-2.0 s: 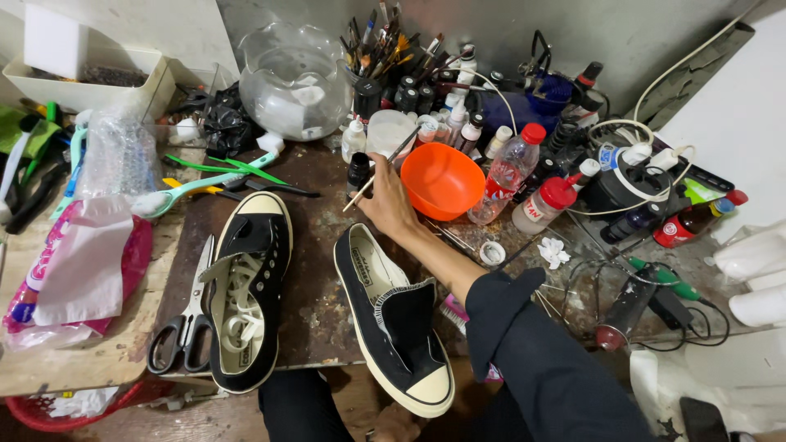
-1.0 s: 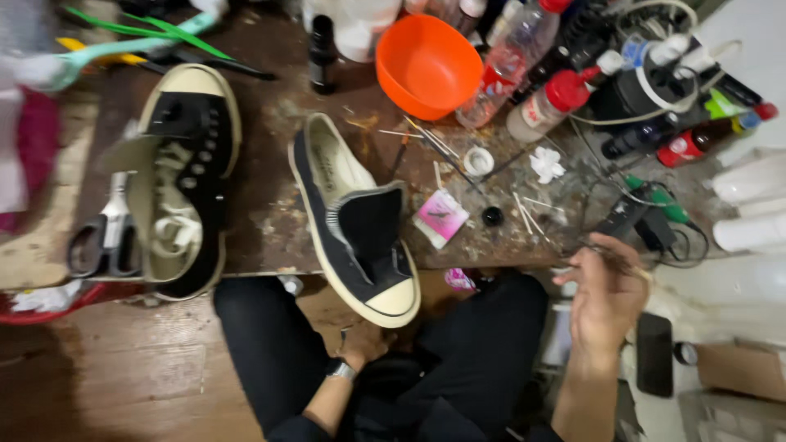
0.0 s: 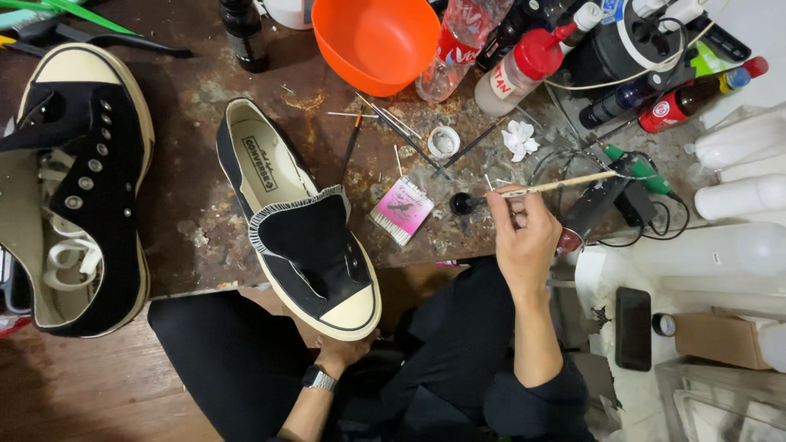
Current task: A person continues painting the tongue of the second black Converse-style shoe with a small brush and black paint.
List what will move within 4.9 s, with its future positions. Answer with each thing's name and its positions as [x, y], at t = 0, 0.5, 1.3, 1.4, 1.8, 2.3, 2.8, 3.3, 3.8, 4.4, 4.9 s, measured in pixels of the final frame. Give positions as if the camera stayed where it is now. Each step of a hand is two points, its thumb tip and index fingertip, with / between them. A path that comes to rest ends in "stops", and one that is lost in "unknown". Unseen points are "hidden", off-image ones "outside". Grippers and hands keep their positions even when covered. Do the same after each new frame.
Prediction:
wooden-handled paintbrush: [540, 188] [538, 187] [500, 269] [482, 264] [420, 248] [385, 246] [370, 238] [356, 233] [352, 242] [372, 251] [371, 279]
left hand: [378, 329]/[373, 307] [382, 323]/[374, 305] [274, 345]/[259, 343] [288, 317]/[248, 311] [287, 305]/[246, 294] [282, 310]/[239, 300] [279, 310]/[238, 301] stops
right hand: [494, 194]/[501, 194] [490, 197]/[496, 198] [423, 282]/[433, 274] [405, 282]/[415, 277] [350, 283]/[355, 275] [325, 277]/[326, 267] [324, 276]/[323, 267] [308, 275]/[325, 274] [304, 281]/[333, 285] [323, 293]/[323, 285] [312, 295]/[310, 291]

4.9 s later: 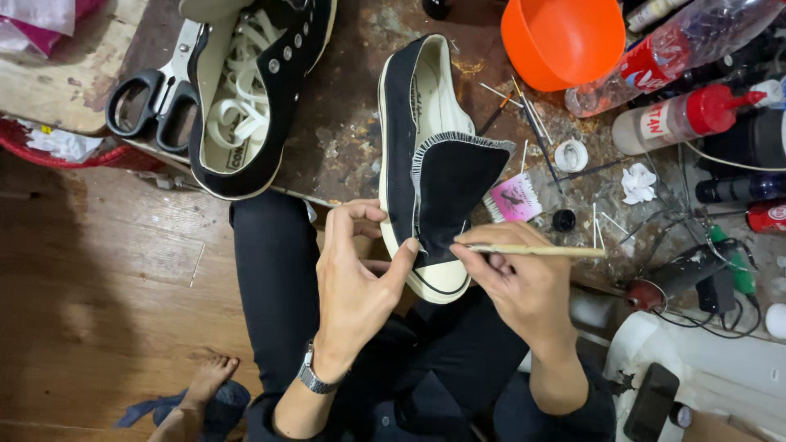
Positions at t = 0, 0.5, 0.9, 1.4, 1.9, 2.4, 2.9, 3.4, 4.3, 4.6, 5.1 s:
wooden-handled paintbrush: [526, 249] [531, 239] [546, 241] [531, 262] [521, 267] [527, 266] [530, 256] [518, 264] [659, 379] [647, 376] [642, 385]
left hand: [412, 244]/[378, 222] [411, 245]/[378, 223] [412, 243]/[380, 223] [412, 243]/[379, 223] [412, 244]/[380, 225] [413, 244]/[380, 225] [413, 244]/[380, 227] [416, 245]/[383, 226] [345, 271]/[352, 276] [404, 273]/[396, 267] [396, 277]/[392, 261]
right hand: [454, 242]/[457, 237] [458, 243]/[462, 239] [473, 243]/[473, 238] [459, 255]/[458, 253] [454, 258]/[451, 256] [458, 251]/[454, 251] [467, 252]/[463, 252] [455, 246]/[452, 246] [644, 361]/[654, 359] [657, 400]/[646, 363] [656, 406]/[686, 378]

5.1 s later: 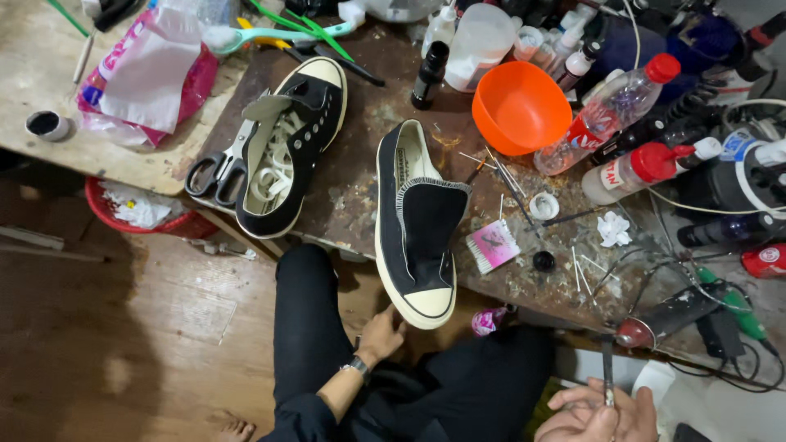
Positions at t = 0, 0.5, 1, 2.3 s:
wooden-handled paintbrush: [609, 399] [601, 390] [611, 396] [639, 395]
right hand: [618, 414]/[652, 393] [609, 403]/[644, 385] [619, 413]/[633, 396] [642, 439]/[667, 398]

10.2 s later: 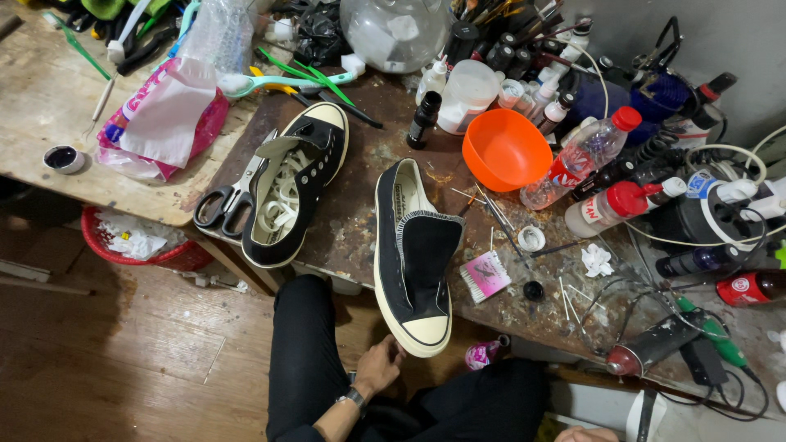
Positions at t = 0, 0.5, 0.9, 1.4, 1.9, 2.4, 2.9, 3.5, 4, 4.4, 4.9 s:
wooden-handled paintbrush: hidden hidden [647, 428] [608, 433] [628, 391] [611, 310] [601, 309] [554, 334] [506, 304] [500, 309] [497, 309]
left hand: [397, 357]/[401, 354] [399, 356]/[401, 352] [404, 354]/[398, 340] [400, 356]/[397, 345] [400, 359]/[394, 355] [405, 364]/[401, 358] [415, 367]/[405, 374] [408, 367]/[407, 362] [404, 364]/[402, 359] stops

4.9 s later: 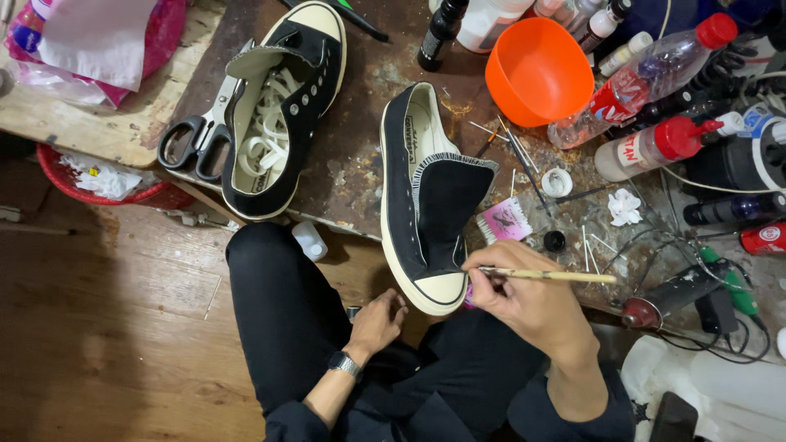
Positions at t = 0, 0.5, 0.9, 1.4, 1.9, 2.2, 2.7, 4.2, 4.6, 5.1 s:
wooden-handled paintbrush: [533, 274] [533, 271] [521, 274] [519, 293] [513, 307] [511, 298] [508, 303] [527, 277] [536, 287] [531, 284]
right hand: [466, 266]/[461, 266] [466, 264]/[459, 263] [463, 265]/[453, 266] [459, 273]/[448, 269] [463, 278]/[458, 263] [461, 270]/[452, 262] [452, 272]/[442, 269] [461, 267]/[452, 267] stops

